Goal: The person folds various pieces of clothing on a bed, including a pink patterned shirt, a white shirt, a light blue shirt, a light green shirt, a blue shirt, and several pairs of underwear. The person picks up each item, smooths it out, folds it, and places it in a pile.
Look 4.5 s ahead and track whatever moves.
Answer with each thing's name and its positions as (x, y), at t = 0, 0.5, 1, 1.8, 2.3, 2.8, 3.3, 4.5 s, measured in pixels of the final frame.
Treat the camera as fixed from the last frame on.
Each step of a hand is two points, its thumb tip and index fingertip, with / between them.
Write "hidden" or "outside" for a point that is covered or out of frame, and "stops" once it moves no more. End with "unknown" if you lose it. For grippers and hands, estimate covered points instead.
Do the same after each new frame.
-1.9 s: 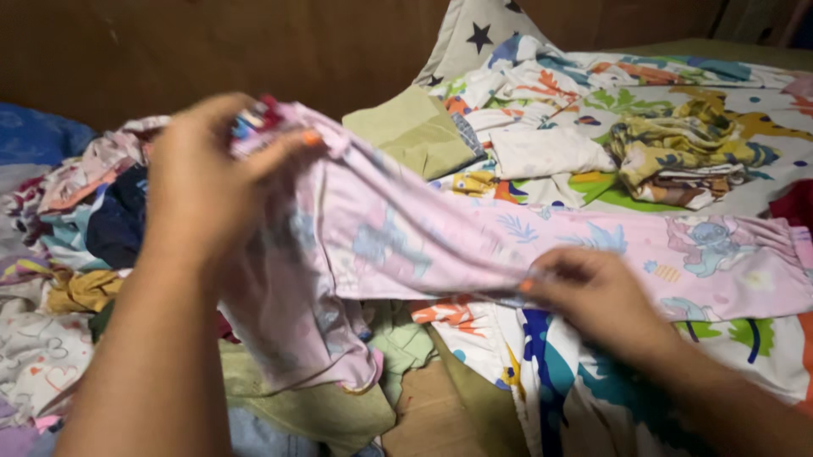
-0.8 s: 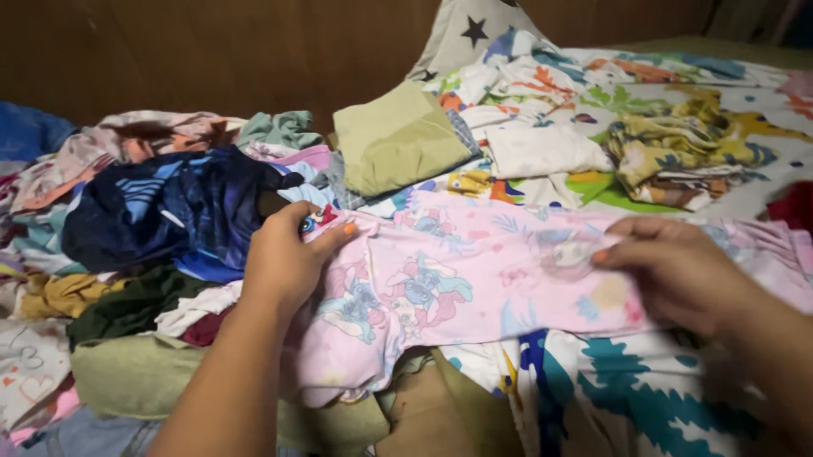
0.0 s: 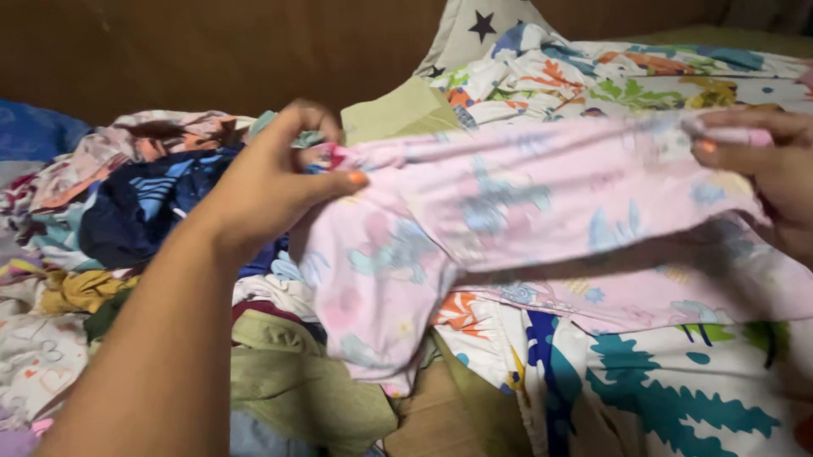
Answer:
pink patterned shirt: (470, 216) (373, 298) (378, 208) (379, 210) (557, 148) (540, 252) (535, 247) (549, 252)
pink patterned pants: (648, 282) (648, 282) (648, 282) (648, 282) (648, 282) (648, 282) (648, 282) (713, 215)
left hand: (357, 180)/(340, 151) (351, 137)/(365, 157) (395, 146)/(420, 101) (352, 48)/(339, 62) (376, 102)/(355, 126) (440, 204)/(397, 217) (442, 237)/(378, 231) (463, 216)/(443, 209)
right hand: (700, 148)/(690, 118) (441, 423)/(409, 404) (455, 264)/(436, 257) (412, 306)/(405, 258) (647, 126)/(654, 124) (609, 275)/(670, 227) (640, 275)/(696, 223) (648, 270)/(702, 266)

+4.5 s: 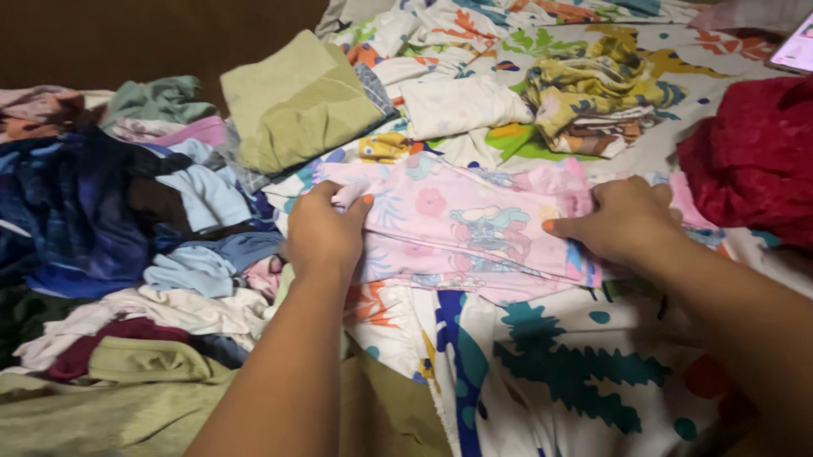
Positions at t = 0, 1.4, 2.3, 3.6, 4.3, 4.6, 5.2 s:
pink patterned shirt: (464, 226) (480, 219) (411, 226) (401, 222) (513, 235) (498, 219) (612, 167)
pink patterned pants: (584, 209) (521, 236) (489, 225) (479, 214) (514, 228) (499, 207) (617, 154)
left hand: (368, 200)/(346, 193) (480, 149)/(485, 165) (369, 213)/(305, 216) (318, 176)/(327, 185) (508, 172)/(486, 145) (491, 216)/(472, 167) (477, 213)/(444, 198)
right hand: (559, 231)/(606, 219) (496, 219)/(486, 177) (517, 210)/(521, 213) (522, 207)/(511, 209) (520, 193)/(494, 207) (502, 197)/(501, 206) (651, 165)/(649, 162)

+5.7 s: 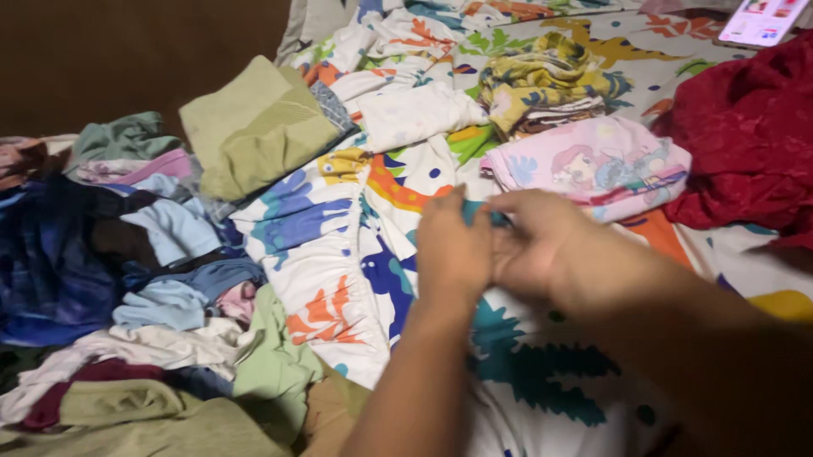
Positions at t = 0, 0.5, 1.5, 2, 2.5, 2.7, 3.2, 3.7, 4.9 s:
white shirt: (140, 349) (140, 349) (176, 280) (294, 212) (340, 181) (371, 331) (376, 305) (351, 312) (400, 215)
left hand: (481, 208)/(459, 182) (188, 408)/(152, 363) (165, 283)/(99, 256) (33, 187)/(40, 169) outside/(106, 133) (180, 260)/(279, 272) (285, 327)/(310, 315) (303, 263)/(337, 282) (98, 176)/(159, 165)
right hand: (485, 201)/(468, 209) (240, 404)/(230, 364) (197, 263)/(173, 253) (433, 113)/(430, 82) (482, 108)/(452, 116) (444, 220)/(418, 256) (460, 234)/(449, 247) (414, 336)/(390, 270) (505, 166)/(496, 158)

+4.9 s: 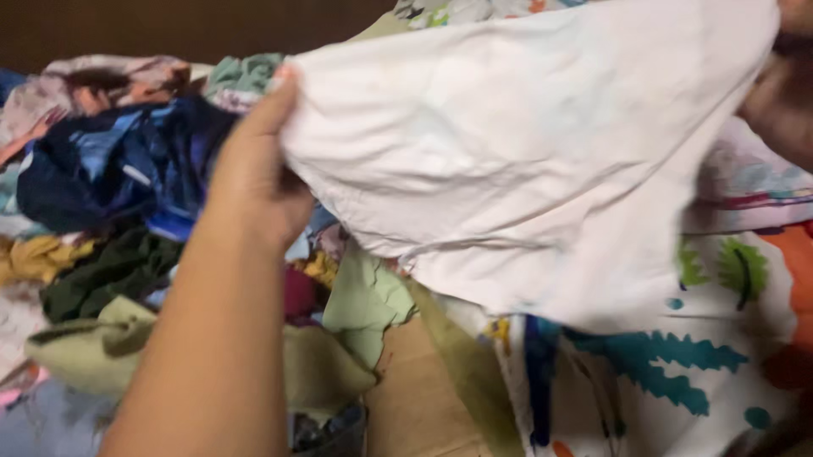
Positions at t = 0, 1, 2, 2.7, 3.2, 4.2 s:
white shirt: (521, 165) (515, 182) (498, 143) (524, 231) (583, 226) (525, 237)
left hand: (292, 75)/(328, 78) (308, 121)/(307, 93) (264, 82)/(245, 76) (400, 66)/(420, 90) (496, 199)/(455, 210) (497, 213)/(476, 174)
right hand: (635, 136)/(624, 129) (727, 68)/(747, 51) (715, 34)/(719, 25) (558, 114)/(529, 121) (632, 88)/(657, 123) (577, 230)/(608, 203)

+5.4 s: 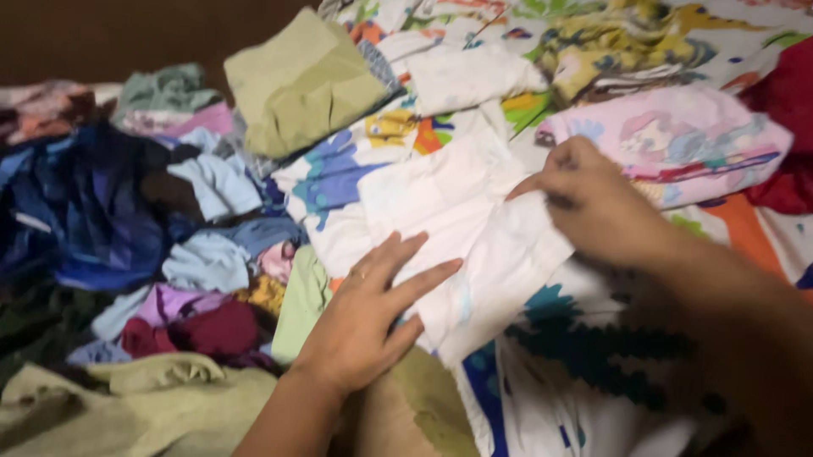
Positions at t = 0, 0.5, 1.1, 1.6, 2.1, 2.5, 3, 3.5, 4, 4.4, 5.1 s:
white shirt: (464, 235) (457, 224) (451, 179) (409, 154) (434, 173) (468, 86) (461, 51) (457, 58) stops
maroon underwear: (197, 330) (197, 330) (197, 330) (197, 330) (197, 330) (197, 330) (197, 330) (197, 330) (223, 335) (191, 296) (218, 398)
left hand: (417, 321)/(457, 261) (401, 296)/(465, 249) (386, 192)/(400, 195) (403, 157)/(340, 157) (418, 189)/(370, 204) (400, 97)/(352, 102) (440, 104)/(421, 72) (379, 123)/(379, 93) (236, 307)/(215, 311) (144, 225)/(172, 232) (205, 324)/(187, 322)
right hand: (547, 210)/(506, 198) (582, 223)/(519, 200) (515, 149)/(525, 151) (451, 173)/(447, 140) (486, 183)/(498, 144) (509, 82)/(529, 64) (497, 80)/(536, 27) (457, 143)/(481, 62) (247, 374)/(224, 286) (245, 232)/(234, 199) (258, 287)/(252, 254)

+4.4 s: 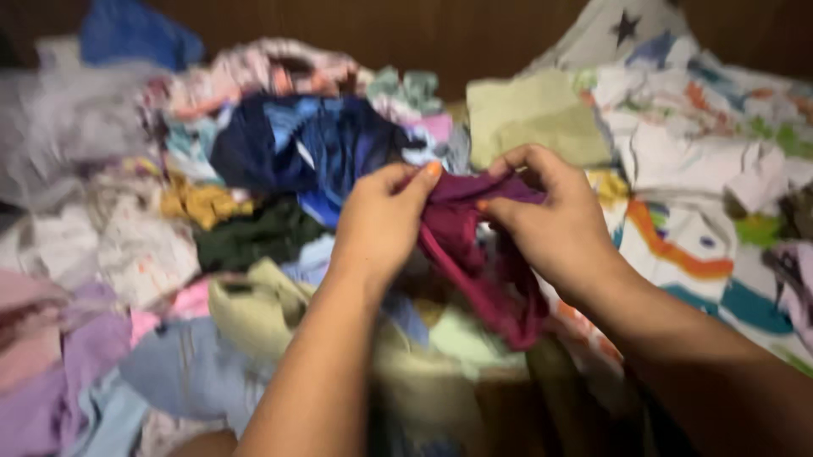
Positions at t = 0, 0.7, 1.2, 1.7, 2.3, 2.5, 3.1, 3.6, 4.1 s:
maroon underwear: (480, 241) (514, 331) stops
light blue shirt: (413, 210) (413, 210) (399, 209) (591, 159) (644, 231) (622, 262) (640, 277) (615, 282) (669, 239)
left hand: (439, 171)/(434, 185) (383, 267)/(365, 259) (414, 204)/(419, 196) (599, 198)/(568, 117) (621, 174)/(575, 132) (590, 267)/(589, 256) (648, 206)/(639, 193) (625, 220)/(603, 195) (607, 239)/(619, 191)
right hand: (501, 210)/(506, 181) (462, 259)/(464, 230) (461, 282)/(462, 248) (631, 134)/(610, 119) (784, 155)/(715, 148) (643, 259)/(668, 229) (650, 221)/(671, 161) (610, 273)/(621, 247) (740, 144)/(745, 107)

